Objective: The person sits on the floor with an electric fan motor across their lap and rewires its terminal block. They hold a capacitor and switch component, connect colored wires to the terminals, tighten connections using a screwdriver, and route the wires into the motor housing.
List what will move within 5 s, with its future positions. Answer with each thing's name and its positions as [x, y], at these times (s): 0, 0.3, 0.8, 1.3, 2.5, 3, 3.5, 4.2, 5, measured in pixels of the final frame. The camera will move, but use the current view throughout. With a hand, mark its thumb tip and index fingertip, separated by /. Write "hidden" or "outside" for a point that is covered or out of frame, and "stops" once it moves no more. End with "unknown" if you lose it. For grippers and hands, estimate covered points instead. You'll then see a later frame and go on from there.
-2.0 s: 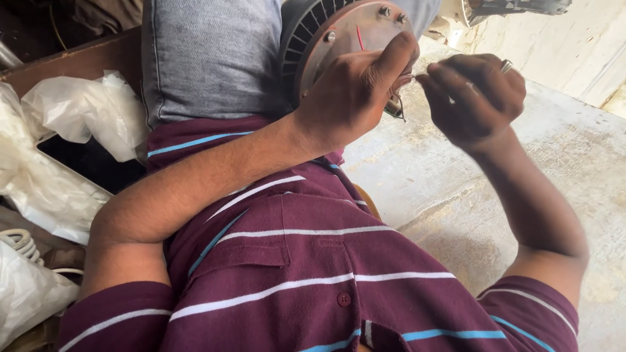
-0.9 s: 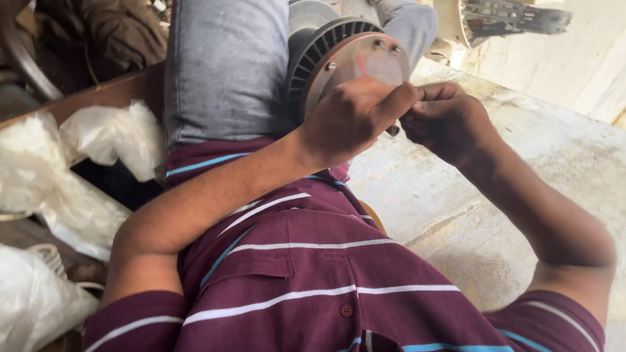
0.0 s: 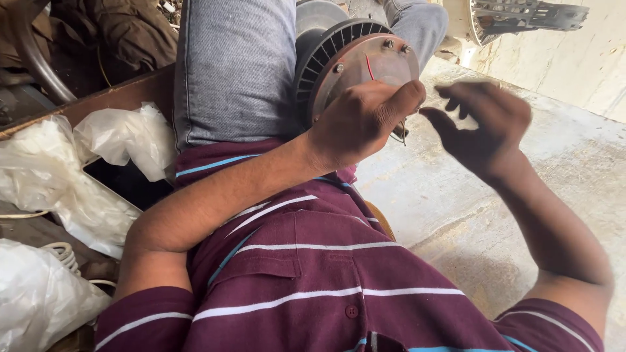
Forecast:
round brown and grey fan motor: [358, 70] [360, 69] [357, 66] [363, 64] [389, 81] [392, 87] [411, 96] [420, 109] [398, 92]
left hand: [404, 107]/[420, 86] [403, 111]/[422, 91] [408, 109]/[419, 84] [407, 110]/[413, 76] [408, 115]/[415, 107] [409, 115]/[408, 104] [386, 107]/[375, 97] [427, 110]/[440, 79] [416, 106]/[416, 72]
right hand: [424, 108]/[433, 94] [418, 111]/[423, 110] [418, 114]/[433, 107] [429, 105]/[437, 97] [417, 112]/[420, 103] [409, 122]/[417, 108] [424, 94]/[422, 82] [437, 94]/[444, 79] [445, 90]/[434, 89]

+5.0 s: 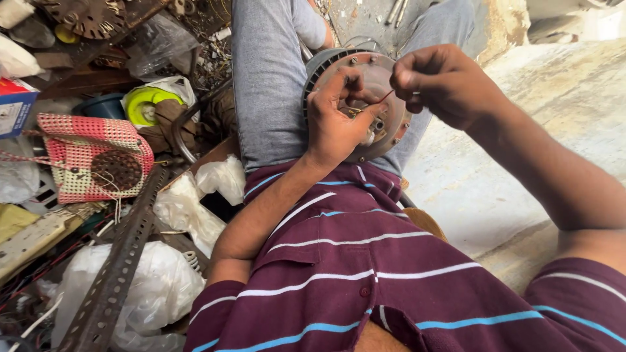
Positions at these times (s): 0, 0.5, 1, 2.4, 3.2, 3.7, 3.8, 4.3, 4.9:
round brown and grey fan motor: [362, 98] [363, 103] [367, 95] [378, 116] [348, 99] [343, 121] [343, 124] [341, 135] [352, 119]
left hand: [386, 104]/[367, 78] [384, 101]/[375, 74] [387, 96]/[365, 73] [354, 94]/[350, 83] [343, 112]/[347, 102] [343, 123]/[349, 110] [340, 124]/[349, 112] [340, 129]/[350, 117] [357, 118]/[361, 101]
right hand: [404, 82]/[402, 84] [394, 96]/[396, 87] [398, 95]/[399, 87] [419, 97]/[410, 82] [400, 103]/[394, 90] [389, 112]/[383, 104] [386, 118]/[380, 108] [376, 153]/[352, 133] [379, 157]/[368, 139]

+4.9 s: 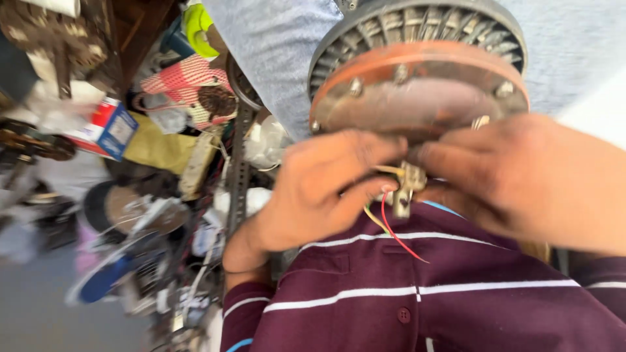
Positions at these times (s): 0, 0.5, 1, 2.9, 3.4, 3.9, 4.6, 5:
round brown and grey fan motor: [419, 93] [390, 146] [362, 150] [410, 173] stops
left hand: [385, 179]/[390, 149] [346, 248]/[323, 249] [353, 245]/[331, 240] [331, 245]/[312, 213] unknown
right hand: [440, 209]/[429, 167] [441, 301]/[435, 259] [359, 268]/[355, 267] unknown

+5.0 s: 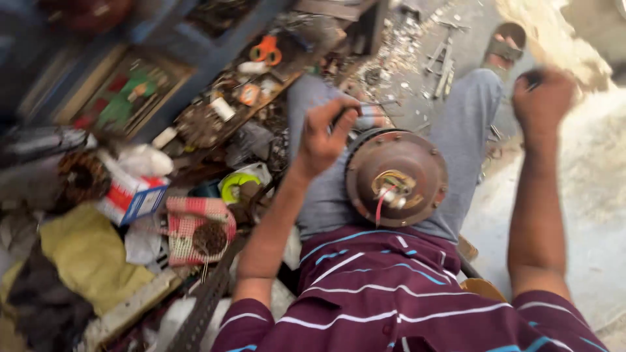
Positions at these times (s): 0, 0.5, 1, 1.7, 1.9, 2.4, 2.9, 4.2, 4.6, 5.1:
round brown and grey fan motor: [396, 178] [396, 178] [396, 178] [396, 178] [376, 166] [357, 164] [351, 165] [354, 159] [348, 157] [345, 161]
thin black wire piece: [372, 104] [323, 185] [304, 194] [336, 198] [343, 193] hidden hidden [317, 173] stops
left hand: [357, 111]/[359, 109] [314, 187]/[316, 182] [317, 198]/[323, 195] [338, 197]/[341, 200] [349, 190]/[346, 188] [361, 195]/[359, 189] [355, 195]/[352, 187] [363, 191]/[364, 185] [359, 190]/[364, 184] [359, 190]/[359, 186]
right hand: [518, 85]/[514, 81] [343, 183]/[341, 179] [346, 190]/[336, 187] [381, 183]/[378, 175] [391, 191]/[392, 178] [380, 190]/[373, 185] [380, 186]/[376, 179] [384, 180]/[390, 179] [377, 177]/[382, 177] [374, 184]/[369, 185]

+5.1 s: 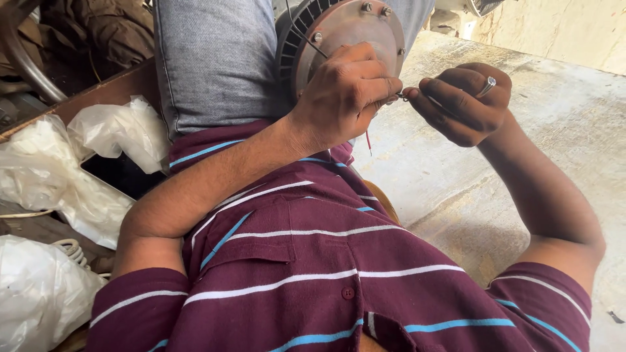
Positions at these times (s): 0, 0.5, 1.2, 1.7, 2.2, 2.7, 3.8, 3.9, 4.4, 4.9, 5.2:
round brown and grey fan motor: [342, 44] [342, 45] [346, 41] [349, 44] [351, 43] [349, 48] [352, 51] [353, 51] [374, 63] [383, 88] [383, 88]
thin black wire piece: [307, 41] [314, 38] [320, 34] [321, 35] [321, 31] [322, 36] [317, 11] [319, 15] [361, 39] outside outside
left hand: [392, 95]/[398, 90] [388, 96]/[401, 86] [391, 94]/[406, 88] [397, 102]/[409, 93] [398, 105]/[405, 94] [398, 106]/[402, 95] [391, 101]/[408, 88] [398, 97]/[409, 84] [389, 77]/[391, 65] [409, 96]/[408, 76] [422, 97]/[406, 72]
right hand: [410, 94]/[409, 94] [408, 95]/[415, 94] [411, 96]/[416, 93] [402, 103]/[415, 97] [404, 109]/[418, 96] [409, 111]/[415, 102] [400, 104]/[405, 96] [408, 91]/[401, 90] [396, 150]/[391, 141] [498, 110]/[512, 103] outside

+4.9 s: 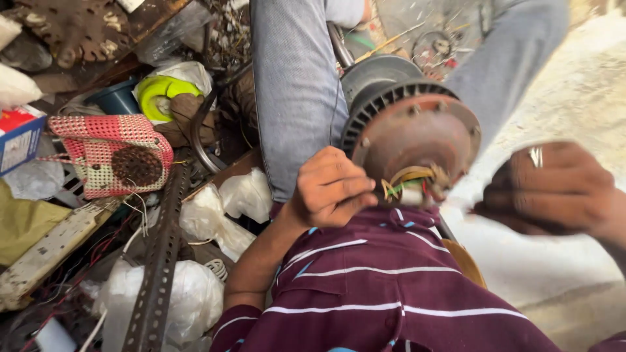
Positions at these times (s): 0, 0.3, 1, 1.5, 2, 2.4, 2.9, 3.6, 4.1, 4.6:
round brown and grey fan motor: [411, 137] [411, 137] [411, 137] [411, 137] [411, 137] [411, 137] [411, 137] [411, 137] [374, 154] [355, 148]
thin black wire piece: [334, 117] [327, 107] [299, 97] [351, 171] stops
thin black wire piece: hidden hidden hidden hidden hidden [406, 98] [339, 128] [355, 155] [342, 151] [330, 146]
left hand: [377, 195]/[370, 181] [380, 201]/[364, 181] [352, 179]/[344, 174] [357, 27]/[355, 11] [429, 123]/[439, 100] [396, 143]/[406, 132] [313, 148]/[317, 138] [334, 200]/[337, 193] [365, 205]/[363, 194] [379, 210]/[382, 202]
right hand: [479, 204]/[492, 198] [461, 44]/[463, 28] [358, 40]/[359, 29] [383, 11]/[386, 3] [354, 60]/[346, 40] [355, 39]/[340, 22] [404, 158]/[411, 124] [399, 213]/[388, 196] [398, 213]/[383, 211] [395, 204]/[393, 202]

